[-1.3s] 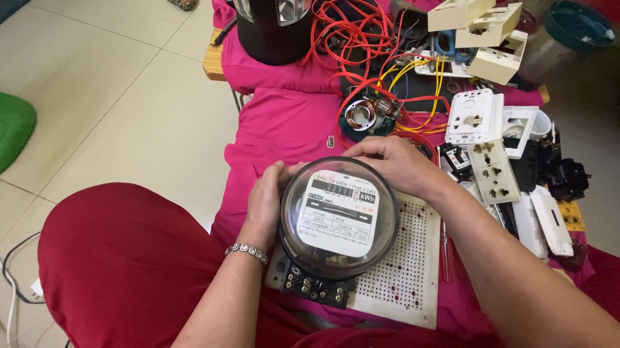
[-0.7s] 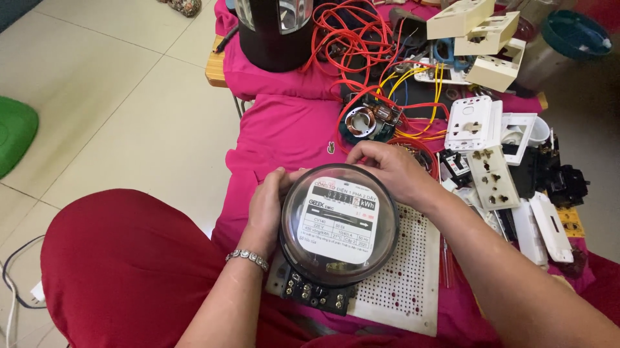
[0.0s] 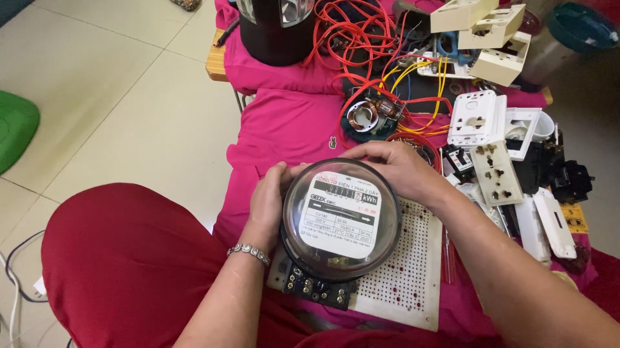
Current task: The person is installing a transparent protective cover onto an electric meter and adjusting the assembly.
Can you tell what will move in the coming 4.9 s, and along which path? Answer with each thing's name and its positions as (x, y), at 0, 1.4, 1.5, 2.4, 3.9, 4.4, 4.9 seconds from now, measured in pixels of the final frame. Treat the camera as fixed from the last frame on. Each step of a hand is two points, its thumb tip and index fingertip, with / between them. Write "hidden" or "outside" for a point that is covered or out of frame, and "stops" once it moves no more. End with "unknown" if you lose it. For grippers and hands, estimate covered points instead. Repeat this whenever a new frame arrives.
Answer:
left hand: (283, 164)/(311, 169) (349, 167)/(350, 160) (350, 168)/(351, 162) (350, 167)/(349, 162) (350, 166)/(348, 166) stops
right hand: (355, 169)/(346, 164) (376, 188)/(373, 182) (374, 188)/(372, 182) (368, 193)/(370, 183) stops

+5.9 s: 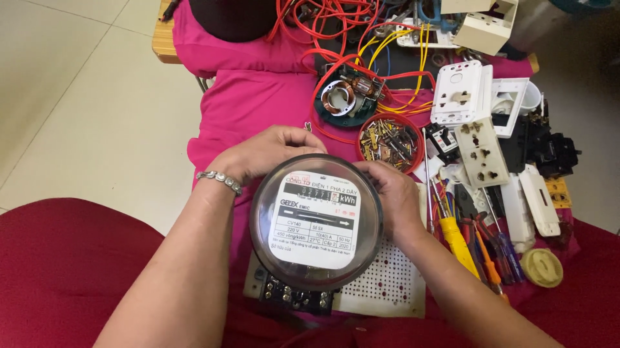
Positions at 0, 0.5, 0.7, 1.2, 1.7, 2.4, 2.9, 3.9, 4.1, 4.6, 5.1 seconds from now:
round electric meter with transparent cover: (316, 226) (316, 225) (315, 225) (315, 224) (317, 224) (316, 221) (322, 207) (326, 222) (326, 218) (328, 216) (325, 211)
left hand: (323, 155)/(324, 153) (325, 152)/(329, 152) (324, 155)/(326, 151) (324, 153)/(325, 152) (327, 153)/(330, 150) (322, 139)/(329, 149) (224, 141)/(246, 140) (221, 189)/(283, 164) (223, 191)/(279, 166) (230, 179)/(277, 162) (231, 169)/(275, 155)
right hand: (348, 184)/(349, 171) (346, 183)/(350, 171) (347, 183)/(349, 171) (349, 184)/(350, 170) (345, 183)/(350, 170) (350, 183)/(352, 170) (374, 166)/(366, 159) (421, 228)/(365, 166) (418, 222)/(367, 163) (426, 213)/(358, 176) (422, 198)/(356, 172)

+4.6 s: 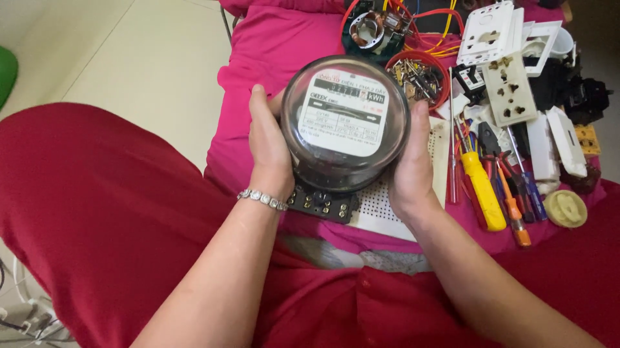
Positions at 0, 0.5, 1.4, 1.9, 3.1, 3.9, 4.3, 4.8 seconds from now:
right hand: (433, 104)/(372, 97) (430, 100)/(370, 98) (429, 103)/(426, 97) (423, 107)/(416, 98) (420, 95)/(401, 89) (418, 95)/(397, 82) (430, 93)/(417, 78) (424, 98)/(397, 90)

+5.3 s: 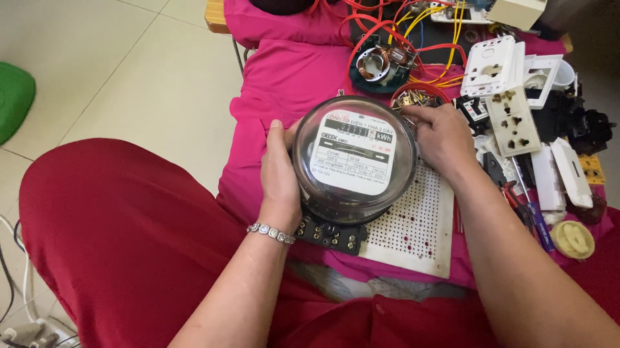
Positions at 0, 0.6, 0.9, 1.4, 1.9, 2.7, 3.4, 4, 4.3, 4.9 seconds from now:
right hand: (426, 125)/(404, 110) (428, 126)/(407, 120) (427, 127)/(407, 115) (424, 127)/(397, 114) (426, 124)/(399, 114) (430, 122)/(408, 103) (429, 118)/(417, 104) (431, 120)/(421, 103) (452, 120)/(444, 107) (457, 119)/(442, 105)

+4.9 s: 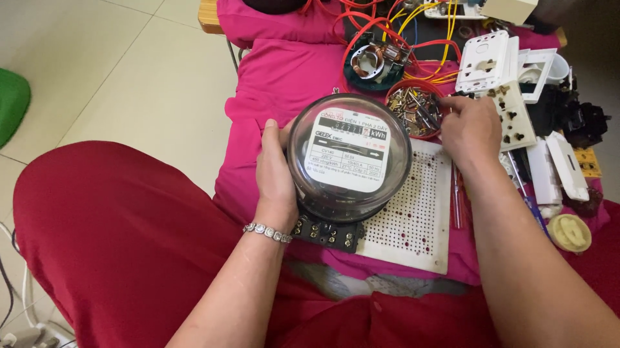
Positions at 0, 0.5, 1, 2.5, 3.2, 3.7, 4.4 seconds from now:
right hand: (455, 117)/(440, 103) (460, 124)/(442, 119) (445, 124)/(442, 122) (457, 113)/(451, 106) (444, 112)/(435, 101) (449, 112)/(440, 102) (454, 111)/(442, 101)

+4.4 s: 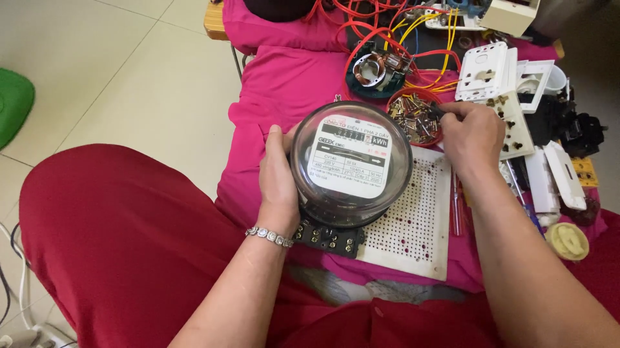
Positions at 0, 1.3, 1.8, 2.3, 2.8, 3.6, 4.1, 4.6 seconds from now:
right hand: (452, 120)/(441, 110) (438, 127)/(427, 116) (438, 127)/(427, 116) (433, 131)/(423, 119) (434, 134)/(422, 125) (441, 130)/(428, 120) (441, 133)/(432, 129) (459, 126)/(449, 125)

